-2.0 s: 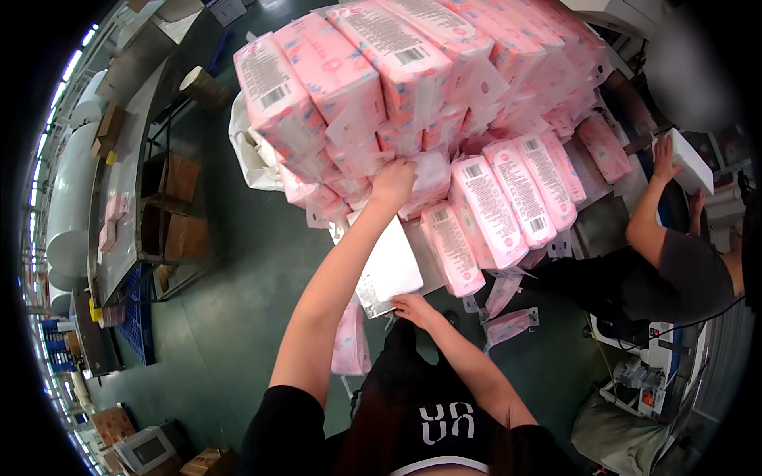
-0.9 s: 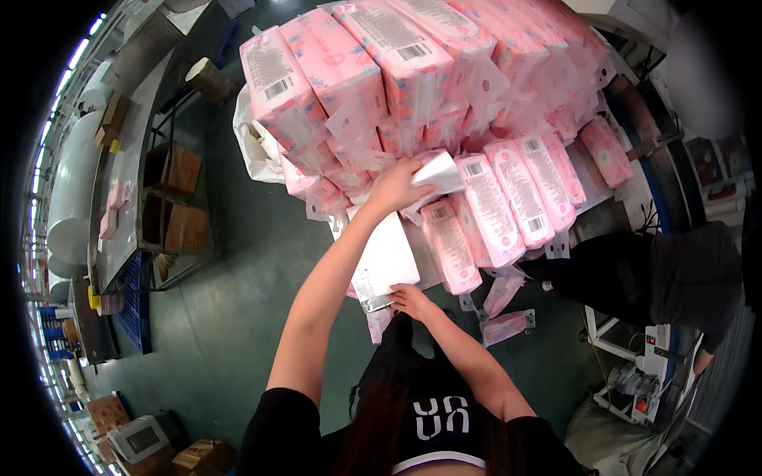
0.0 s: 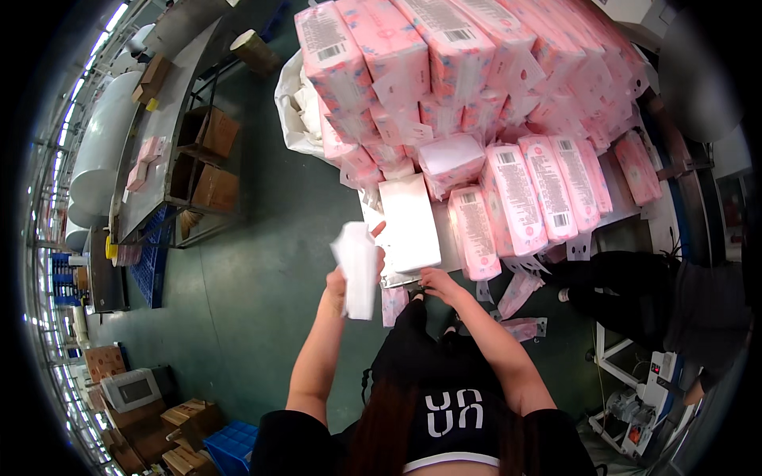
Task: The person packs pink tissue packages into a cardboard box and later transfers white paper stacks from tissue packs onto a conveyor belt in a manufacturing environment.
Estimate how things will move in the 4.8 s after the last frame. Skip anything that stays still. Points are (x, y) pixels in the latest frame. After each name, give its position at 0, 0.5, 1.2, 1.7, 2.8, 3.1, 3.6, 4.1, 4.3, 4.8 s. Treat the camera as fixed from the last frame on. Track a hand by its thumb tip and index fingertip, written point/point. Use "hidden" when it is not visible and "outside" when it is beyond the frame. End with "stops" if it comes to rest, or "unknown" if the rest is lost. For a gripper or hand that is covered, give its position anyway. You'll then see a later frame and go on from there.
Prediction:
white paper stack: (408, 223) (408, 223) (422, 226) (400, 225) (585, 411) (623, 417) (711, 317) (687, 344) (685, 350) (685, 350)
small bunch of white tissues: (358, 269) (417, 271) hidden hidden hidden hidden hidden hidden hidden hidden
left hand: (352, 260)/(378, 229) (416, 283)/(423, 269) (399, 196)/(392, 190) (367, 242)/(356, 208) (561, 373)/(579, 356) (639, 382)/(647, 365) (721, 293)/(712, 287) (707, 337)/(710, 327) (718, 357)/(724, 354) (693, 386)/(697, 382)
right hand: (422, 282)/(416, 276) (446, 287)/(447, 281) (438, 269)/(446, 268) (424, 271)/(457, 246) (574, 447)/(593, 447) (604, 448)/(617, 449) (717, 349)/(716, 362) (699, 361)/(695, 364) (690, 408)/(689, 408) (688, 394)/(691, 392)

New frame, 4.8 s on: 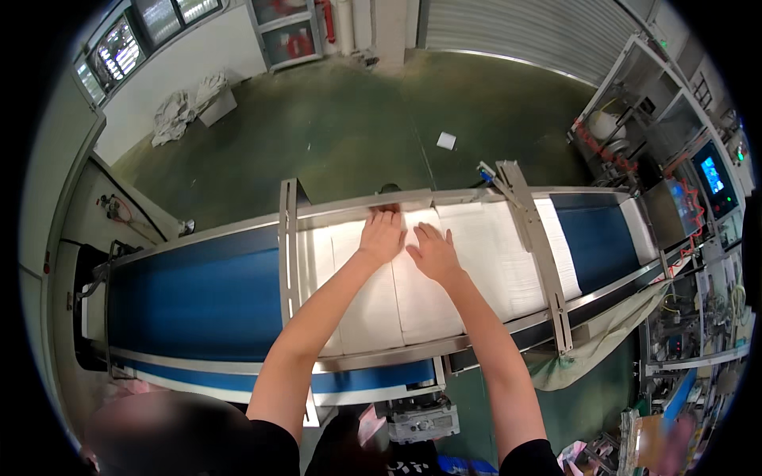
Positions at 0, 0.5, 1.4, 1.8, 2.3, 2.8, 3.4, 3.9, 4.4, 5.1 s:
left hand: (403, 232)/(398, 216) (422, 240)/(415, 231) (361, 458)/(352, 452) outside outside outside outside outside outside unknown
right hand: (415, 247)/(418, 230) (438, 228)/(429, 224) (358, 420)/(352, 412) outside outside outside outside outside outside unknown

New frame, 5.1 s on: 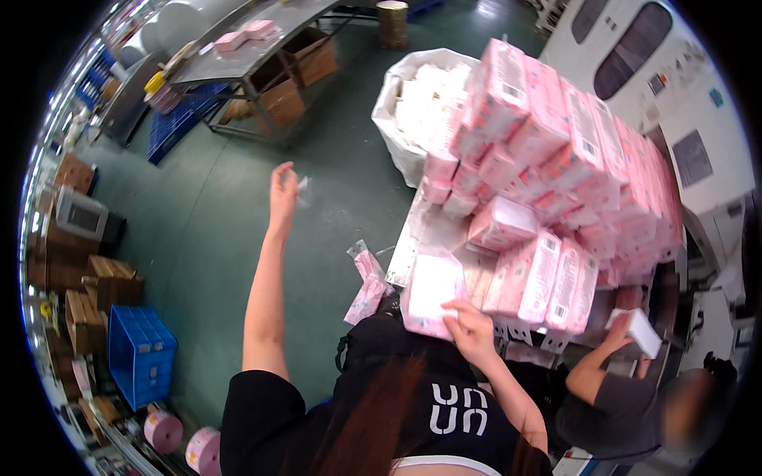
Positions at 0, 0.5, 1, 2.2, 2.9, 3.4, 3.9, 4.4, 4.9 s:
pink tissue pack wrapper: (433, 293) (427, 261) (438, 252) (369, 276) stops
small bunch of white tissues: hidden hidden hidden (517, 223) (527, 225) (454, 261) (393, 302) (428, 290) hidden
left hand: (300, 180)/(303, 182) (395, 300)/(403, 264) (425, 303)/(426, 311) (501, 228)/(511, 210) (525, 231)/(520, 214) (465, 239)/(497, 248) (397, 297)/(392, 290) (432, 292)/(432, 295) (445, 224)/(434, 209)
right hand: (446, 318)/(467, 333) (467, 232)/(457, 232) (423, 298)/(421, 298) (426, 303)/(422, 292) (427, 297)/(423, 291) (434, 291)/(427, 280) (428, 300)/(426, 294) (428, 307)/(426, 298) (457, 298)/(457, 303)

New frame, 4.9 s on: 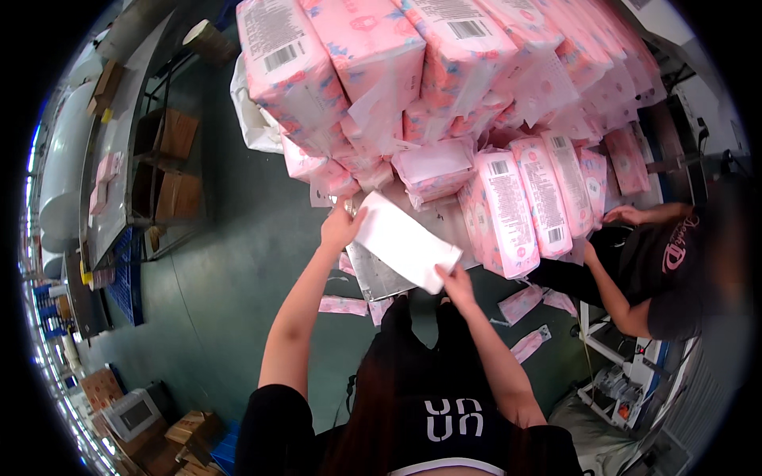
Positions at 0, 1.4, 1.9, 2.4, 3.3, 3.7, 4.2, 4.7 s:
white paper stack: (406, 242) (574, 411) (669, 384) (689, 279) (678, 310) (670, 337) hidden hidden
left hand: (367, 210)/(347, 200) (567, 402)/(586, 387) (671, 358)/(678, 344) (702, 256)/(693, 241) (698, 290)/(690, 291) (691, 320)/(683, 326) (690, 312)/(685, 312) (567, 369)/(562, 363)
right hand: (436, 266)/(442, 265) (564, 434)/(586, 429) (657, 410)/(662, 414) (693, 295)/(683, 304) (671, 306)/(669, 306) (675, 326)/(675, 325) (649, 358)/(653, 352) (570, 391)/(573, 379)

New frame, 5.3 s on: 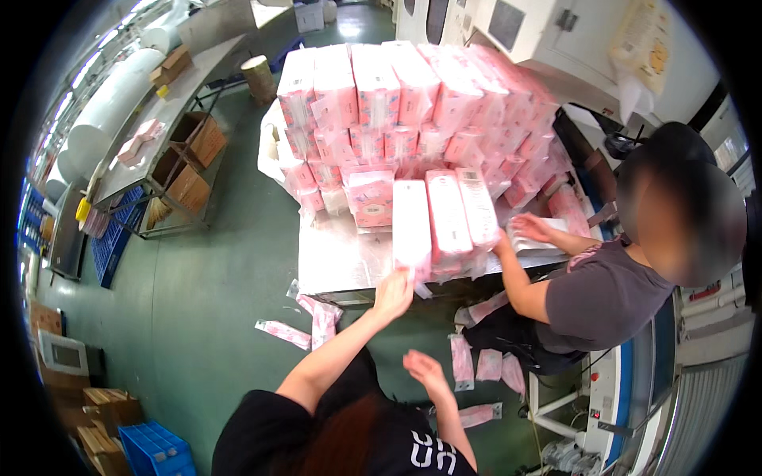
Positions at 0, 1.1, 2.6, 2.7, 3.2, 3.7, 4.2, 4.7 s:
pink tissue pack wrapper: (411, 228) (300, 264) (306, 284) (307, 289) (305, 290) (325, 276) (335, 250) (313, 317)
left hand: (409, 281)/(405, 282) (335, 283)/(328, 289) (258, 222)/(272, 221) (262, 214)/(283, 213) (272, 261)/(277, 286) (316, 325)/(311, 290) (338, 292)/(344, 296) (287, 340)/(292, 346)
right hand: (418, 357)/(407, 351) (344, 292)/(342, 246) (328, 335)/(351, 339) (327, 334)/(347, 338) (329, 313)/(347, 322) (352, 232)/(347, 237) (347, 285)/(350, 289) (345, 286)/(349, 286)

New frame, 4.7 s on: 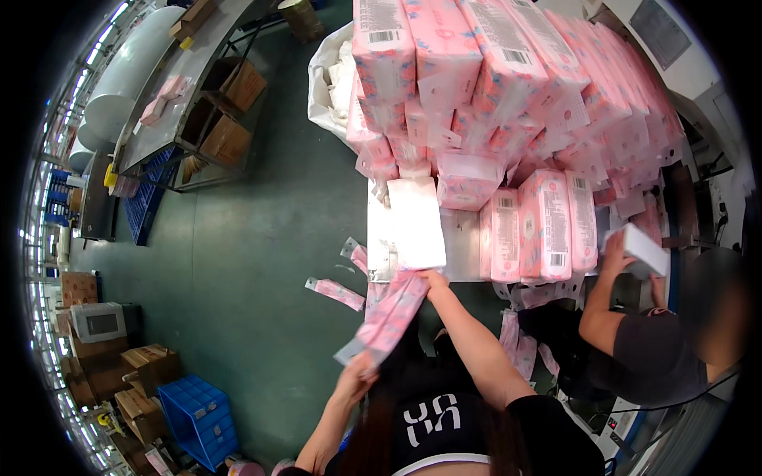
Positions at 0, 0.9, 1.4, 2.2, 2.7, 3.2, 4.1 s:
pink tissue pack wrapper: (385, 319) (360, 334) (360, 334) (360, 334) (360, 334) (360, 334) hidden
white paper stack: (417, 223) (417, 223) (417, 223) (417, 223) (417, 223) (414, 234) (520, 352)
small bunch of white tissues: hidden (460, 177) (418, 178) (338, 263) (405, 279) hidden hidden
left hand: (360, 352)/(365, 357) (448, 188)/(452, 165) (422, 185)/(422, 175) (335, 258)/(360, 237) (404, 293)/(409, 277) (392, 200)/(380, 185) (413, 323)/(414, 301)
right hand: (413, 271)/(416, 269) (402, 275)/(398, 276) (404, 272)/(399, 274) (409, 277)/(404, 278) (439, 281)/(437, 276) (416, 289)/(413, 289) (476, 376)/(505, 357)

